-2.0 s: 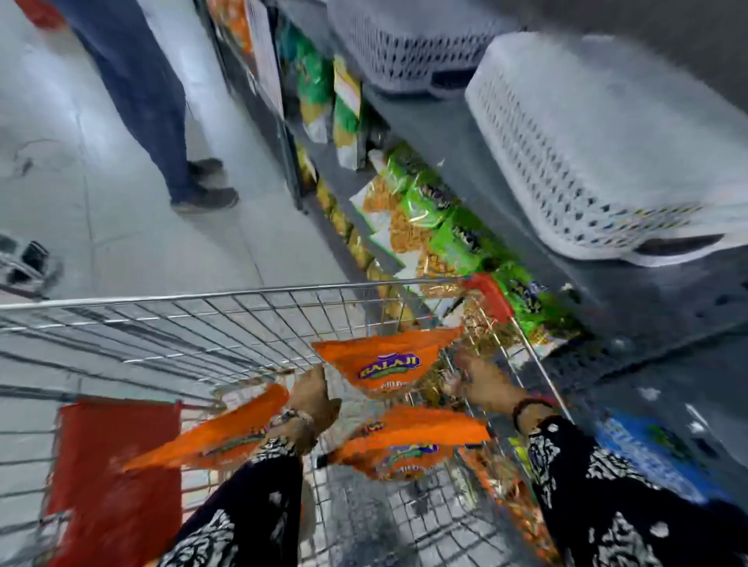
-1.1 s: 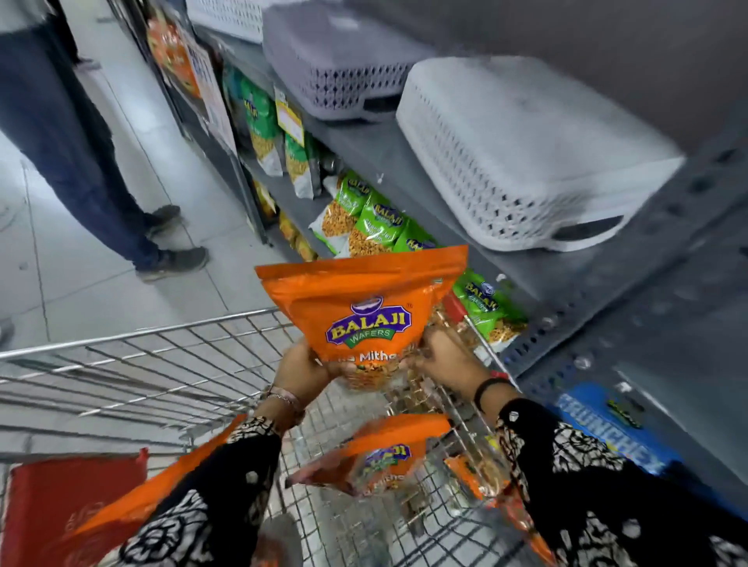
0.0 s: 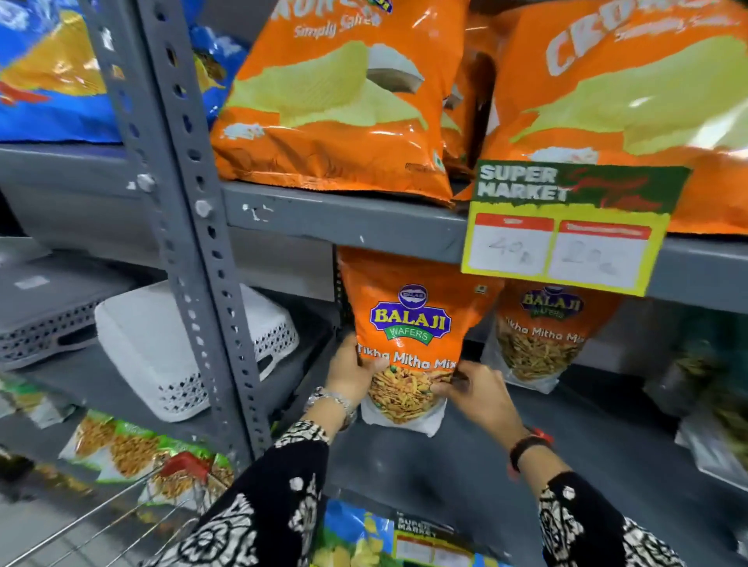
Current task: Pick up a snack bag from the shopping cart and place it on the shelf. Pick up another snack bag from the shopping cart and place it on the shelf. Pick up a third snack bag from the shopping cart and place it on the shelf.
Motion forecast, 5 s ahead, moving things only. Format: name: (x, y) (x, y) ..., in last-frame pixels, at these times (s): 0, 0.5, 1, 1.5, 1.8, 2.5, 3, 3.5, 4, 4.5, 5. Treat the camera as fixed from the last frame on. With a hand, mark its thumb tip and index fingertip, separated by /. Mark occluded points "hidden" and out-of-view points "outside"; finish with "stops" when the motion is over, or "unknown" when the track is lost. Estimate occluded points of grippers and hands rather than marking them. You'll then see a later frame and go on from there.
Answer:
orange Balaji snack bag: (409, 333) (421, 315) (408, 311) stops
orange Balaji snack bag: outside outside outside outside outside (179, 506) (453, 369) (556, 365) (534, 356) stops
left hand: (388, 360)/(373, 341) (401, 338)/(385, 317) (234, 547)/(234, 531) outside outside (157, 566)/(131, 535) (440, 459)/(433, 398) (547, 396)/(521, 358) (515, 407)/(491, 356) outside outside
right hand: (428, 385)/(437, 374) (433, 360)/(446, 345) (314, 501)/(306, 496) outside outside outside/(181, 520) (478, 445)/(478, 402) (578, 395)/(585, 370) (593, 407)/(634, 390) outside/(233, 553) outside

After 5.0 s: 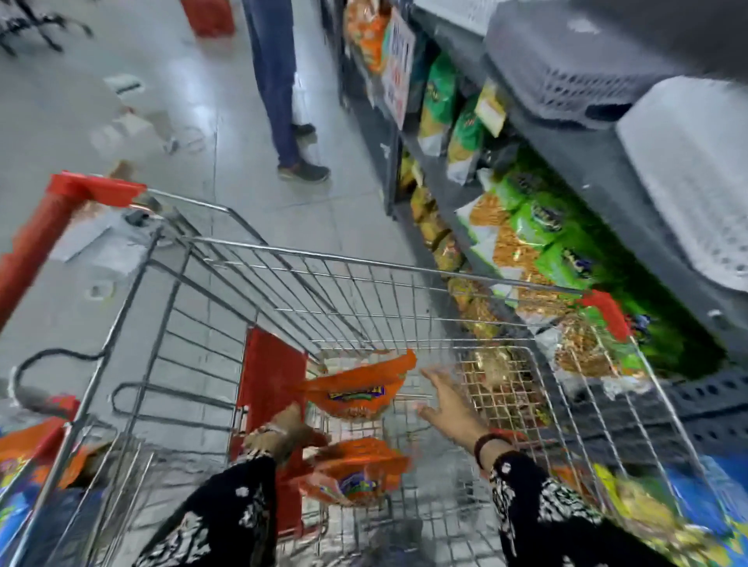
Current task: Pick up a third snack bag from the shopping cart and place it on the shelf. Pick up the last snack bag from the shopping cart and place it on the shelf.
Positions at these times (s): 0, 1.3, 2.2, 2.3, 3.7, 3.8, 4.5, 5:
orange Balaji snack bag: (356, 392) outside hidden hidden hidden hidden hidden outside
orange Balaji snack bag: (354, 471) hidden hidden hidden (347, 386) (347, 379) (372, 368) outside
left hand: (320, 428)/(305, 417) (726, 453)/(718, 396) outside outside (329, 376)/(307, 337) (332, 399)/(305, 367) (377, 417)/(355, 383) outside/(676, 381)
right hand: (413, 402)/(420, 365) outside unknown

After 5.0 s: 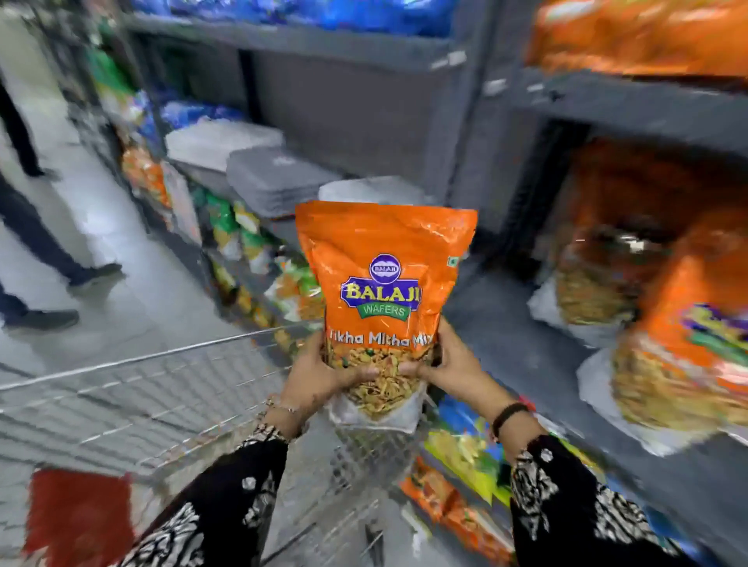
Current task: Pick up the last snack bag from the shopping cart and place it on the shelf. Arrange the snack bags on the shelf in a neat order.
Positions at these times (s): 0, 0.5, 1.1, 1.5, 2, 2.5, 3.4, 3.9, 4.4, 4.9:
orange Balaji snack bag: (619, 240) (619, 240) (619, 240) (619, 240) (619, 240) (619, 240) (636, 246) (720, 291) stops
orange Balaji snack bag: (695, 339) (695, 339) (695, 339) (695, 339) (695, 339) (695, 339) (695, 339) (695, 339) (725, 339) (603, 273)
orange Balaji snack bag: (381, 306) outside outside outside outside stops
left hand: (382, 378)/(353, 332) outside outside outside (706, 392)/(745, 368) (590, 283)/(569, 260) (591, 277)/(573, 255) (609, 337)/(612, 305) (644, 370)/(636, 322) (546, 313)/(538, 280)
right hand: (397, 369)/(410, 315) outside outside outside outside (655, 304)/(690, 309) (603, 302)/(652, 297) (642, 383)/(648, 373) (657, 408)/(711, 382) (566, 343)/(614, 321)

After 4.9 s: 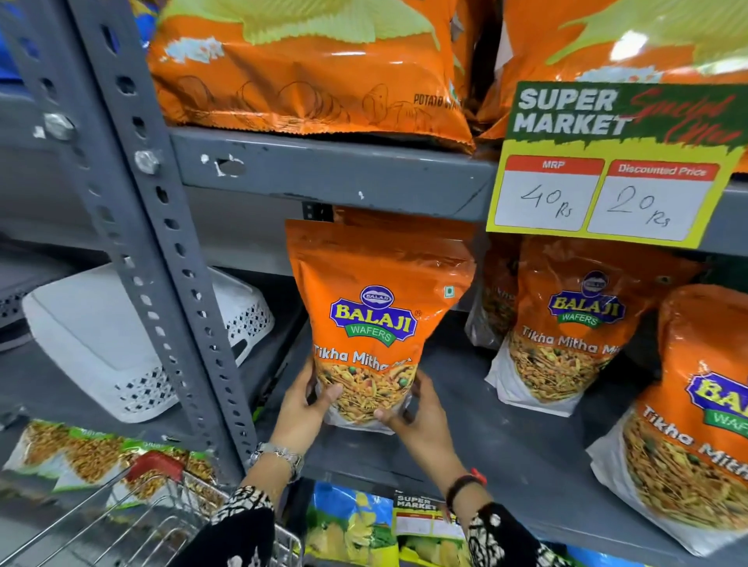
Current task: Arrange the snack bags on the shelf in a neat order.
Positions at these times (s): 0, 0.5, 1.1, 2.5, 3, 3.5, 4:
orange Balaji snack bag: (579, 324) (579, 324) (588, 328) (582, 254) stops
orange Balaji snack bag: (699, 415) (699, 415) (699, 415) (705, 413) (553, 371) (535, 361) (537, 360)
left hand: (341, 385)/(323, 348) (366, 427)/(357, 413) (533, 366)/(492, 331) (672, 469)/(629, 397) (546, 439)/(517, 384) (524, 439)/(489, 380) (526, 439)/(472, 374)
right hand: (371, 411)/(400, 368) (490, 395)/(507, 371) (597, 358)/(616, 356) (722, 505)/outside (569, 450)/(600, 408) (553, 443)/(584, 399) (554, 445)/(602, 401)

